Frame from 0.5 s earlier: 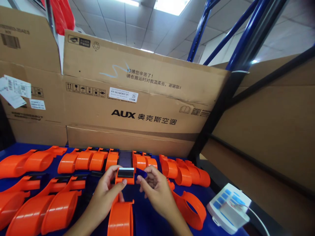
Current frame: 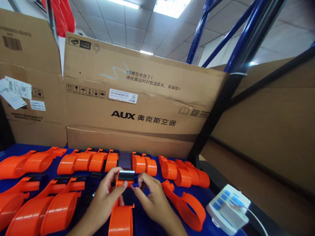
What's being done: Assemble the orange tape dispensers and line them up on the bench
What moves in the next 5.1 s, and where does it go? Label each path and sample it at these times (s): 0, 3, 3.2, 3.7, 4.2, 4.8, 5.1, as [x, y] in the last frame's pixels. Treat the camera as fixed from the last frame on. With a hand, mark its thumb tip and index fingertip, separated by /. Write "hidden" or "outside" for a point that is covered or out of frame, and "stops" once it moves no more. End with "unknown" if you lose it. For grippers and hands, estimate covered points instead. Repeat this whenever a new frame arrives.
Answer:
orange tape dispenser: [122, 210] [132, 197] [133, 195] [131, 193] [123, 178] [130, 203] [120, 200]
black roller: [127, 177] hidden hidden hidden hidden [121, 176] [111, 164]
blue plastic end cap: [136, 186] [118, 174] [120, 177] [120, 183] hidden hidden hidden
blue plastic guard: hidden [139, 172] [138, 174] [137, 179] [132, 188] [134, 180] [118, 179]
left hand: [128, 179]/[127, 171] [121, 176]/[122, 166] [124, 179]/[121, 165] [124, 184]/[120, 163] [124, 180]/[119, 169] [120, 182]/[125, 170] [112, 167]/[114, 164]
right hand: [135, 184]/[139, 189] [147, 174]/[143, 163] [141, 181]/[135, 166] [136, 186]/[136, 167] [130, 198]/[133, 173] [142, 183]/[132, 181] [142, 183]/[139, 165]

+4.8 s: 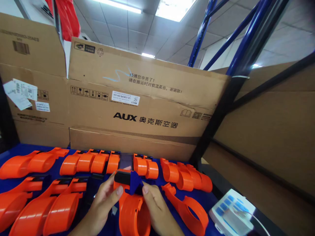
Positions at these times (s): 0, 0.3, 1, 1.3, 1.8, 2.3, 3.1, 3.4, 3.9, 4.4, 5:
orange tape dispenser: [132, 205] [121, 202] [141, 174] [167, 156] [164, 158] [160, 163] [164, 169] stops
orange tape dispenser: [188, 210] [188, 210] [188, 210] [188, 210] [188, 210] [188, 210] [192, 220] [197, 213] [114, 184] [109, 186] [114, 184]
black roller: [123, 178] [113, 166] hidden hidden hidden hidden hidden hidden hidden hidden hidden
blue plastic guard: [135, 182] [120, 181] hidden hidden hidden hidden hidden hidden hidden hidden hidden
left hand: [122, 184]/[126, 172] [114, 169]/[116, 166] [113, 168]/[118, 172] [117, 171]/[120, 172] [119, 173]/[121, 175] [121, 174]/[122, 178] [122, 174]/[124, 178] [125, 177]/[127, 178] [111, 165]/[118, 167] [109, 164]/[116, 171] [112, 164]/[119, 173]
right hand: [144, 186]/[134, 183] [144, 185]/[141, 167] [150, 188]/[151, 163] [166, 163]/[168, 148] [165, 165]/[164, 150] [160, 171]/[159, 156] [200, 218]/[193, 215] [193, 198]/[190, 197] [132, 180]/[127, 172] [118, 211]/[118, 206] [135, 204]/[126, 202]

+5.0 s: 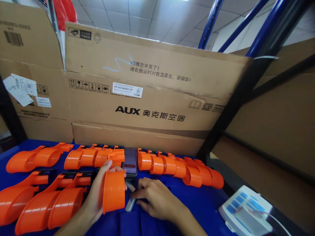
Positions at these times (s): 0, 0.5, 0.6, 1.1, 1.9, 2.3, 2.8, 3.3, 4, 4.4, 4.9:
orange tape dispenser: [114, 184] [118, 197] [118, 200] [124, 203] [121, 204] [129, 209] [113, 198] [121, 202] [134, 211] [123, 209] [124, 209]
serrated metal blade: [130, 187] [139, 183] [143, 178] [150, 168] [143, 167] [139, 171] [122, 155] [129, 160] [135, 173] [131, 168] [132, 168]
black roller: hidden hidden hidden hidden hidden hidden [137, 187] [140, 185] [140, 179] [131, 173] [131, 173]
right hand: [140, 200]/[131, 197] [145, 186]/[144, 188] [147, 177]/[147, 180] [151, 170]/[150, 166] [153, 170]/[147, 165] [148, 172]/[143, 171] [137, 187]/[131, 181] [141, 186]/[139, 186] [145, 185]/[140, 172] [161, 183]/[168, 189] [162, 186]/[167, 183]

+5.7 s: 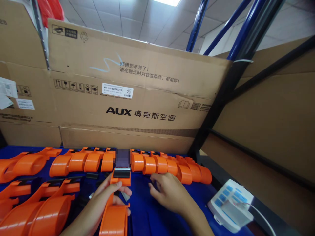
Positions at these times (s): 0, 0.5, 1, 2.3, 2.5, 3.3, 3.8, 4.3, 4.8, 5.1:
orange tape dispenser: [115, 211] [115, 210] [115, 210] [117, 211] [115, 212] [112, 217] [103, 212] [126, 216] [126, 210] [131, 202]
blue plastic end cap: hidden [145, 176] [135, 176] [132, 182] [131, 177] [122, 182] [107, 169] [121, 179] [117, 175] [119, 179]
blue plastic guard: hidden hidden hidden hidden hidden hidden [128, 212] [133, 179] [131, 178] [135, 180]
left hand: [122, 180]/[124, 178] [122, 177]/[124, 175] [122, 178]/[122, 170] [125, 180]/[122, 170] [124, 179]/[120, 165] [122, 179]/[127, 171] [108, 167]/[121, 162] [121, 179]/[127, 169] [117, 174]/[122, 164] [121, 180]/[120, 164]
right hand: [152, 185]/[152, 187] [139, 178]/[137, 176] [137, 176]/[135, 170] [131, 189]/[135, 194] [140, 183]/[139, 175] [138, 175]/[132, 177] [126, 215]/[121, 211] [135, 176]/[133, 174] [133, 179]/[131, 174] [137, 182]/[135, 172]

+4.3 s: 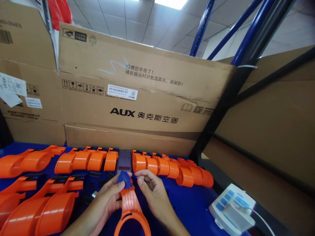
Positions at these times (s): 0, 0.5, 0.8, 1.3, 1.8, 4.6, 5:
orange tape dispenser: [130, 214] [130, 208] [136, 200] [135, 199] [124, 179] [49, 161] [49, 161]
orange tape dispenser: [38, 159] [38, 159] [38, 159] [38, 159] [38, 159] hidden [128, 210]
blue plastic guard: [136, 180] [134, 178] [138, 180] [138, 179] [134, 190] hidden hidden
left hand: [125, 179]/[130, 169] [121, 174]/[125, 164] [125, 179]/[124, 164] [126, 181]/[123, 162] [124, 183]/[121, 169] unknown
right hand: [139, 176]/[136, 174] [137, 179]/[134, 174] [140, 182]/[138, 173] [139, 182]/[137, 172] [129, 203]/[136, 176] [158, 174]/[141, 181] [144, 170]/[139, 180]

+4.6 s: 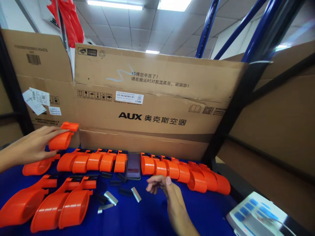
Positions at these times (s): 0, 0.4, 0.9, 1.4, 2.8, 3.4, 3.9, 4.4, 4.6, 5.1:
orange tape dispenser: hidden [138, 210] [132, 207] [127, 202] [136, 207] [134, 205] [115, 189] [136, 207] [137, 209] [132, 209]
serrated metal blade: [136, 194] hidden hidden hidden [149, 172] [139, 169] [123, 155] [138, 169] stops
black roller: [125, 192] hidden hidden hidden hidden hidden [130, 194] [151, 169] [144, 176] [138, 174]
right hand: [167, 176]/[150, 183] [152, 172]/[148, 182] [153, 171]/[145, 187] [143, 194]/[142, 198] [151, 174]/[149, 173] [149, 183]/[143, 168] [136, 203]/[129, 202] [154, 176]/[153, 167] [148, 183]/[145, 172] [154, 179]/[149, 171]

